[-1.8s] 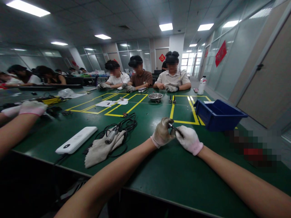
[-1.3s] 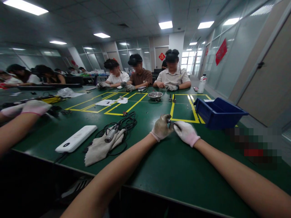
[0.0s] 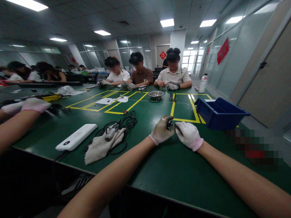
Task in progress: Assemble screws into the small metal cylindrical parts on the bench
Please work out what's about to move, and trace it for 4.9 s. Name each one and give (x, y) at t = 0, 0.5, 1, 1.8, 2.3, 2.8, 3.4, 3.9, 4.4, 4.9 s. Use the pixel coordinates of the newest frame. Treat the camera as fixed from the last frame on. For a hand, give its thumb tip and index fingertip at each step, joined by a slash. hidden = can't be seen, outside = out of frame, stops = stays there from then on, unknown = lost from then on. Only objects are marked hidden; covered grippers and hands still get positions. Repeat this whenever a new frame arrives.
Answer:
small metal cylindrical part with stem: (170, 124) (170, 126) (170, 125) (169, 124) (170, 125) (159, 113) (153, 118) (161, 118) (170, 126) (170, 129)
left hand: (173, 126)/(173, 118) (173, 130)/(172, 122) (172, 127)/(171, 120) (171, 126)/(170, 121) (174, 129)/(168, 124) (159, 111)/(163, 117) (150, 110)/(158, 117) (166, 118)/(165, 119) (174, 128)/(173, 128) (174, 132)/(173, 130)
right hand: (177, 130)/(175, 125) (176, 131)/(176, 130) (175, 128)/(174, 127) (178, 126)/(176, 123) (179, 124)/(177, 121) (180, 121)/(178, 119) (177, 126)/(175, 124) (178, 124)/(175, 122) (177, 125)/(175, 123) (177, 129)/(174, 127)

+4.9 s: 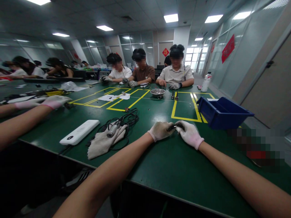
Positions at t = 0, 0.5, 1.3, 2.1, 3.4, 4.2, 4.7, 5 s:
small metal cylindrical part with stem: (171, 127) (171, 127) hidden (156, 113) (175, 124) (181, 115) (178, 130) (178, 126)
right hand: (178, 127)/(175, 125) (177, 126)/(175, 127) (175, 128)/(174, 127) (175, 129)/(173, 128) (176, 127)/(174, 123) (185, 118)/(183, 120) (175, 135)/(172, 133) (174, 132)/(173, 130)

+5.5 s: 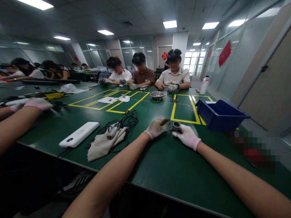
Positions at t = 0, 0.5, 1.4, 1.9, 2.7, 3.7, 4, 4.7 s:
small metal cylindrical part with stem: (176, 126) (176, 127) (176, 126) (170, 124) (172, 127) (172, 126) (172, 127) (175, 125)
left hand: (170, 123)/(172, 122) (181, 134)/(180, 125) (180, 132)/(180, 120) (172, 126)/(172, 120) (173, 128)/(172, 124) (173, 128)/(171, 125) (172, 129)/(170, 126) (174, 130)/(176, 122)
right hand: (174, 133)/(172, 131) (175, 133)/(174, 132) (180, 129)/(178, 127) (177, 130)/(173, 123) (174, 132)/(172, 127) (177, 131)/(174, 126) (175, 131)/(174, 129) (175, 128)/(177, 124)

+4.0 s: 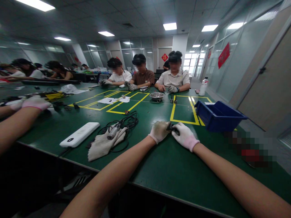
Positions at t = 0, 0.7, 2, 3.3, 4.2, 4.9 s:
small metal cylindrical part with stem: (171, 127) (175, 126) (176, 125) (176, 124) (173, 128) (171, 126)
left hand: (171, 129)/(170, 127) (173, 131)/(175, 123) (174, 127)/(174, 124) (174, 126)/(173, 118) (175, 127)/(175, 125) (175, 129)/(176, 126)
right hand: (174, 132)/(173, 130) (175, 129)/(176, 125) (177, 127)/(177, 121) (177, 126)/(178, 121) (173, 134)/(174, 128) (177, 129)/(175, 118)

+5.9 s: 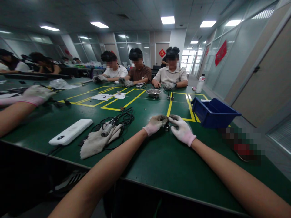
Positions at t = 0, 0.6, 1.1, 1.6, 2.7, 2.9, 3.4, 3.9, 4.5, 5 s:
left hand: (169, 120)/(168, 121) (168, 120)/(169, 121) (168, 120)/(168, 120) (170, 124)/(170, 121) (168, 127)/(168, 119) (170, 128)/(170, 121) (170, 128)/(169, 124) (169, 130)/(172, 126) (169, 132)/(170, 128) (168, 129)/(169, 124)
right hand: (173, 126)/(167, 119) (172, 127)/(167, 120) (173, 128)/(167, 119) (173, 126)/(169, 116) (173, 124)/(171, 121) (174, 124)/(171, 122) (173, 125)/(172, 123) (174, 129)/(171, 127) (173, 131)/(170, 129) (172, 128)/(170, 126)

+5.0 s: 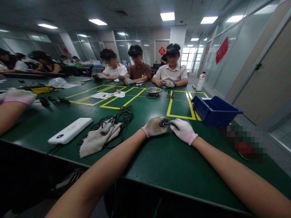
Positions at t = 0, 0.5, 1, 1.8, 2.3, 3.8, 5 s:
small metal cylindrical part with stem: (165, 124) (164, 119) (166, 120) (166, 120) (166, 120) (170, 120) (174, 124)
left hand: (168, 127)/(169, 122) (168, 122)/(168, 113) (168, 122)/(168, 115) (170, 122)/(170, 115) (171, 122)/(171, 114) (170, 126)/(172, 116) (170, 129)/(170, 123)
right hand: (172, 126)/(170, 124) (173, 123)/(172, 121) (173, 124)/(172, 122) (174, 123)/(173, 121) (174, 122)/(173, 120) (175, 120)/(173, 119) (176, 118)/(174, 117)

